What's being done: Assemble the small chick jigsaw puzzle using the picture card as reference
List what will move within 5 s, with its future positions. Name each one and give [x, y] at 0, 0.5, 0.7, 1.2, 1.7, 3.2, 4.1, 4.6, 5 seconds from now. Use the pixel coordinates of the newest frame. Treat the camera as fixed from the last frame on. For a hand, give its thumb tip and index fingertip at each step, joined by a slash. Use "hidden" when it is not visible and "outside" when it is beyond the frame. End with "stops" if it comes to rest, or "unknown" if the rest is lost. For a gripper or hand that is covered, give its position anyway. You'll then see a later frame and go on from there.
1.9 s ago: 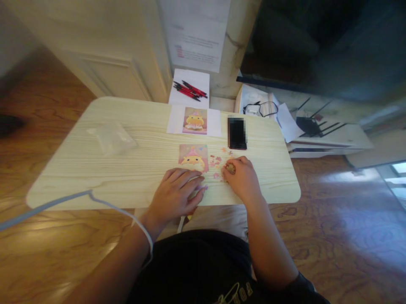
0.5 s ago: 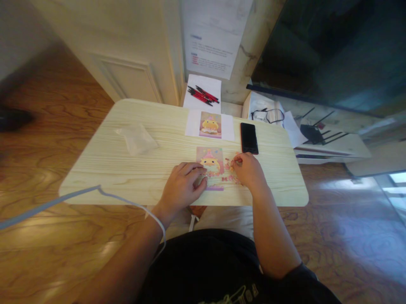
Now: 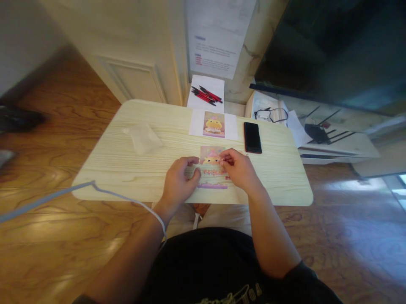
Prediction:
small pink puzzle piece: [219, 159] [204, 164] [204, 163] [200, 164] [200, 165] hidden hidden hidden hidden
left hand: [197, 169]/[197, 161] [203, 171]/[203, 166] [202, 170]/[203, 166] [198, 168]/[200, 166] [198, 169]/[200, 167] [204, 170]/[207, 164] [202, 171]/[203, 169] stops
right hand: [223, 162]/[219, 158] [209, 165]/[205, 163] [209, 166]/[205, 164] [214, 166]/[210, 164] [230, 165]/[221, 164] [238, 180]/[226, 180] [247, 178]/[239, 175] [242, 171]/[238, 167] [238, 170]/[237, 168]

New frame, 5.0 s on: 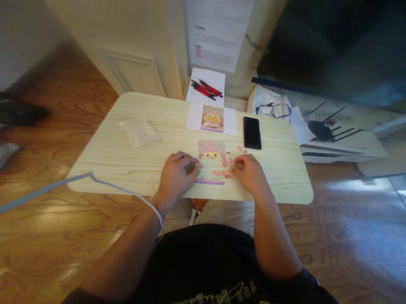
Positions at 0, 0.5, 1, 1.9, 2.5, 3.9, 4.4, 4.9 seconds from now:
small pink puzzle piece: [233, 164] [216, 161] [210, 160] [201, 159] [200, 161] [200, 159] [199, 159] [200, 164]
right hand: [236, 166]/[234, 164] [223, 162]/[216, 159] [215, 162]/[210, 160] [207, 157]/[202, 160] [207, 160]/[201, 161] [212, 159]/[200, 157] [213, 159]/[200, 157] [203, 165]/[202, 164]

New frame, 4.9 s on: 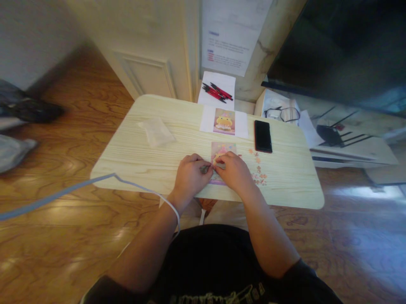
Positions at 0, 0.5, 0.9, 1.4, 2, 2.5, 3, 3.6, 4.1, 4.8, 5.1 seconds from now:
left hand: [210, 167]/[211, 166] [211, 168]/[212, 167] [211, 168]/[212, 166] [211, 166]/[214, 160] [212, 172]/[217, 166] [213, 172]/[217, 165] [210, 166]/[213, 159] [213, 166]/[218, 158] [220, 167]/[222, 158] [245, 186]/[246, 167] [245, 192]/[245, 182]
right hand: [216, 165]/[215, 164] [218, 166]/[217, 163] [218, 165]/[217, 162] [224, 157]/[217, 153] [225, 158]/[215, 153] [227, 161]/[215, 153] [245, 166]/[236, 159] [255, 170]/[248, 165] [262, 161]/[257, 156] [267, 176]/[265, 170] [264, 162]/[262, 160]

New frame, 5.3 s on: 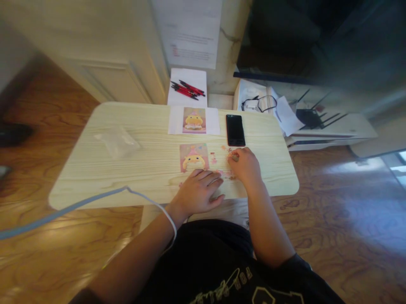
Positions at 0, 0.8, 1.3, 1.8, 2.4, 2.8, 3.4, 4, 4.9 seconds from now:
small pink puzzle piece: [229, 157] [184, 169] [189, 175] stops
small pink puzzle piece: hidden [221, 149] [221, 149] [218, 151] [196, 166] [196, 170] [194, 165] [200, 164] [205, 165]
left hand: [223, 196]/[224, 183] [183, 180]/[186, 173] [186, 187]/[194, 177] [186, 185]/[193, 174] [186, 187]/[194, 174] [190, 195]/[200, 181] [190, 195]/[198, 181] [188, 193]/[195, 178] [185, 184]/[192, 176]
right hand: [232, 157]/[231, 155] [195, 169]/[193, 170] [232, 152]/[230, 151] [223, 153]/[222, 152] [205, 166]/[196, 168] [204, 169]/[198, 173] [200, 168]/[194, 170] [204, 165]/[199, 167] [210, 167]/[204, 166]

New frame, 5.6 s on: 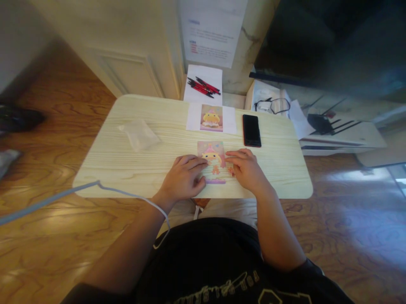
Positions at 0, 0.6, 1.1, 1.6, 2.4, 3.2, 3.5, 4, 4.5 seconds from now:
small pink puzzle piece: hidden hidden hidden hidden [232, 167] [210, 171] [208, 164] stops
left hand: [204, 178]/[210, 167] [203, 179]/[211, 167] [204, 184]/[215, 173] [202, 182]/[210, 173] [204, 184]/[216, 174] [203, 179]/[208, 174] [204, 183]/[211, 178] [203, 181]/[208, 177] [198, 177]/[203, 173]
right hand: [234, 166]/[223, 162] [240, 163]/[230, 159] [232, 170]/[230, 168] [232, 170]/[231, 168] [234, 171]/[231, 170] [215, 173]/[212, 174] [231, 170]/[228, 167] [228, 173]/[224, 171] [229, 173]/[229, 172]

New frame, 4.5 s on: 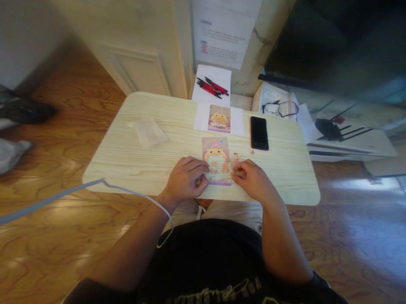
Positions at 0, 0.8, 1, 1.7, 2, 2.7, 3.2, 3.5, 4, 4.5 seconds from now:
small pink puzzle piece: hidden hidden hidden hidden hidden [232, 176] [231, 176] [229, 175] [228, 171] [218, 170]
left hand: [204, 177]/[209, 174] [204, 176]/[212, 175] [204, 175]/[211, 174] [205, 177]/[213, 175] [205, 176]/[213, 175] [204, 177]/[212, 175] [207, 182]/[219, 176] [209, 184]/[221, 176] [210, 184]/[218, 175] [206, 181]/[213, 176]
right hand: [235, 174]/[235, 173] [235, 176]/[233, 174] [238, 176]/[233, 174] [236, 176]/[234, 173] [236, 176]/[233, 175] [236, 176]/[233, 177] [234, 176]/[235, 174] [233, 176]/[232, 176] [233, 174]/[229, 174] [221, 172]/[217, 169]

